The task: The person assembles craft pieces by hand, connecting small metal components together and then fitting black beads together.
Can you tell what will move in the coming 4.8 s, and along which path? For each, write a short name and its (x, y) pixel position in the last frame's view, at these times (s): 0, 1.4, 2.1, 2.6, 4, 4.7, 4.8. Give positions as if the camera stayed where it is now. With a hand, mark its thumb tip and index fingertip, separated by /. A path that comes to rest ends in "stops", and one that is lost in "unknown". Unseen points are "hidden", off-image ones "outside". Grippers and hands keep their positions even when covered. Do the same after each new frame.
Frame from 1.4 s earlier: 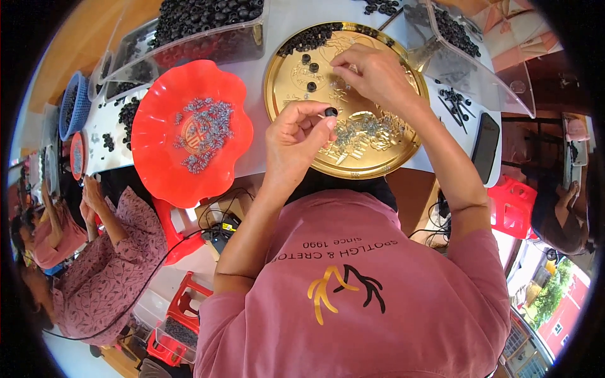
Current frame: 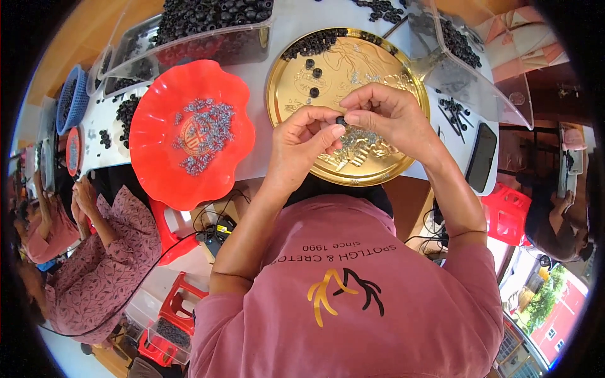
black hollow bead: (341, 121) (339, 118) (327, 106) (328, 112) (331, 110) (333, 115) (334, 116)
small black insert bead: hidden hidden (339, 81) (342, 92) (352, 101) (341, 113) (340, 115)
left hand: (340, 129)/(337, 116) (337, 124)/(337, 112) (328, 117)/(323, 100) (331, 126)/(326, 104) (333, 118)/(326, 103) (337, 126)/(333, 108) (337, 129)/(333, 111)
right hand: (349, 118)/(345, 108) (331, 46)/(332, 38) (344, 83)/(336, 71) (350, 98)/(343, 81) (359, 102)/(353, 90) (347, 121)/(350, 109) (350, 120)/(349, 108)

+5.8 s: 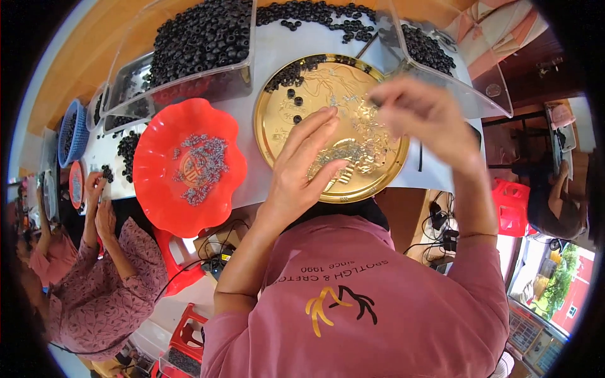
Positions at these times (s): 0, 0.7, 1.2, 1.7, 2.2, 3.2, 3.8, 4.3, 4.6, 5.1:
black hollow bead: (298, 101) (299, 101) (307, 105) (313, 127) (316, 147) (313, 139) (324, 156) (314, 132) (314, 136) (311, 136)
left hand: (341, 161)/(339, 122) (319, 159)/(321, 140) (302, 135)/(303, 124) (306, 125)/(311, 116) (311, 148)/(313, 141) (315, 149)/(309, 133) (325, 167)/(323, 150) (316, 142)/(310, 127) stops
right hand: (383, 113)/(372, 97) (306, 101)/(303, 91) (311, 107)/(310, 97) (319, 138)/(316, 117) (342, 94)/(341, 88) (331, 137)/(321, 129) (329, 153)/(327, 148) (323, 120)/(317, 115) (304, 79)/(304, 74) (319, 95)/(315, 91)

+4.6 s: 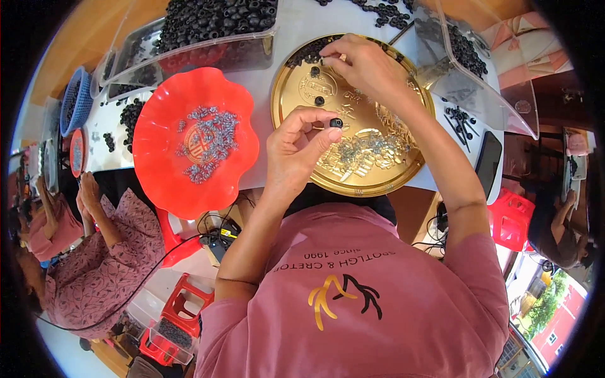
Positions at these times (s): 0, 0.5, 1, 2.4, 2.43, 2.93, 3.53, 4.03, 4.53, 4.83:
black hollow bead: (337, 123) (334, 123) (335, 124) (335, 119) (335, 119) (341, 130) (357, 142) hidden hidden hidden
black hollow bead: (315, 72) (315, 72) (315, 72) (315, 72) (315, 72) (315, 72) (315, 72) (315, 72) (314, 73) (324, 91)
small black insert bead: hidden (342, 76) (356, 103) (342, 119) (342, 119) (347, 128) hidden hidden hidden hidden
left hand: (337, 134)/(332, 116) (335, 133)/(330, 115) (336, 135)/(330, 116) (334, 129)/(331, 111) (334, 129)/(332, 112) (341, 142)/(339, 123) (358, 150)/(365, 131) (343, 145)/(344, 116) (334, 145)/(338, 128) (320, 128)/(319, 107)
right hand: (330, 58)/(330, 53) (346, 79)/(341, 73) (364, 105)/(349, 93) (354, 121)/(349, 107) (353, 121)/(348, 109) (356, 120)/(351, 112) (369, 137)/(350, 144) (507, 42)/(505, 25) (318, 73)/(314, 64) (328, 90)/(318, 79)

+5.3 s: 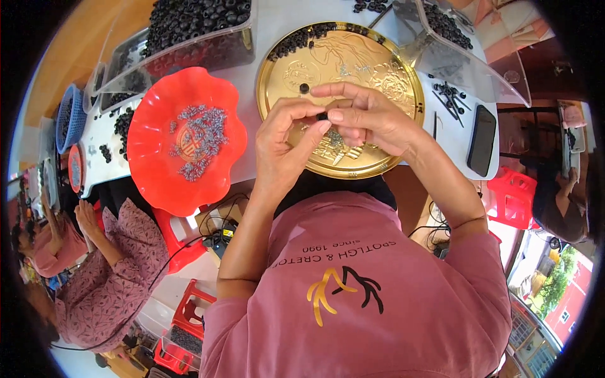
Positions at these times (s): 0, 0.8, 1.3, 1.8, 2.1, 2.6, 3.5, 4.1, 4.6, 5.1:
black hollow bead: (322, 117) (321, 120) (324, 108) (328, 109) (326, 106) (327, 111) (326, 123) (309, 109) (312, 107) (315, 106)
small black insert bead: hidden hidden hidden hidden hidden hidden hidden (314, 57) (336, 82) (346, 90)
left hand: (325, 125)/(320, 110) (321, 131)/(319, 112) (323, 118)/(319, 99) (328, 119)/(324, 102) (328, 117)/(323, 101) (329, 120)/(325, 104) (325, 133)/(325, 115) (312, 120)/(308, 103) (317, 118)/(312, 98) (316, 117)/(313, 97)
right hand: (334, 113)/(313, 93) (356, 74)/(355, 68) (344, 108)/(341, 101) (345, 116)/(345, 112) (343, 116)/(343, 111) (343, 114)/(344, 108) (326, 57)/(330, 58) (318, 58)/(312, 54) (345, 83)/(327, 74) (351, 87)/(334, 78)

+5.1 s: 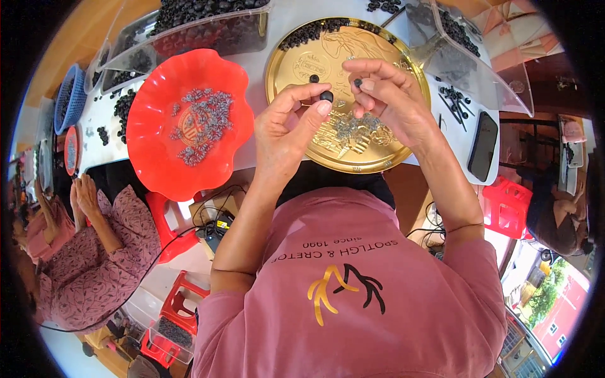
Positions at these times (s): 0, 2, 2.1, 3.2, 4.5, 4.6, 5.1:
black hollow bead: (314, 79) (314, 79) (314, 79) (330, 102) (320, 99) (322, 96) (327, 99)
left hand: (327, 108)/(324, 87) (331, 123)/(331, 95) (330, 123)/(330, 98) (324, 111)/(325, 92) (320, 107)/(317, 91) (322, 105)/(319, 88) (321, 101)/(319, 89)
right hand: (364, 80)/(347, 70) (440, 34)/(435, 20) (452, 27)/(448, 12) (338, 101)/(334, 105) (334, 93)/(322, 87) (336, 95)/(324, 86) (341, 114)/(323, 88)

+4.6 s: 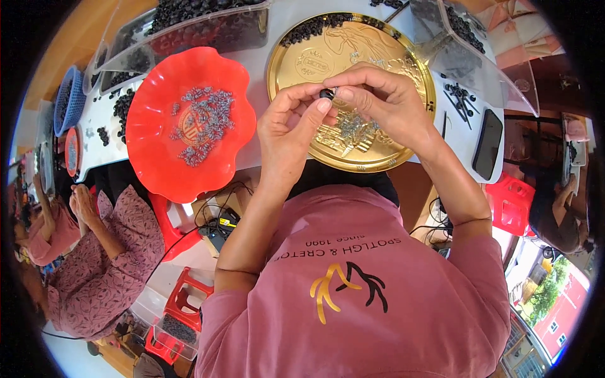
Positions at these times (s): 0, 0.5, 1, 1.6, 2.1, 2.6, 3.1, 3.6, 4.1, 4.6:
black hollow bead: (326, 94) (331, 97) (335, 100) (327, 100) (335, 100) (324, 98) (326, 93) (330, 95) (335, 99) (368, 130)
small black insert bead: hidden hidden hidden hidden (336, 73) (338, 88) (333, 93) (337, 90) (340, 94) hidden
left hand: (326, 104)/(323, 87) (326, 100)/(323, 87) (335, 109)/(333, 93) (328, 110)/(326, 94) (333, 110)/(332, 91) (323, 105)/(322, 90) (328, 102)/(324, 86) (331, 104)/(327, 88) (336, 108)/(332, 91) (356, 136)/(367, 119)
right hand: (342, 93)/(328, 84) (346, 112)/(328, 86) (329, 48)/(324, 42) (318, 50)/(314, 43) (345, 74)/(335, 66) (345, 89)/(337, 80) (343, 95)/(335, 84) (350, 93)/(340, 83) (348, 95)/(343, 83) (375, 134)/(350, 125)

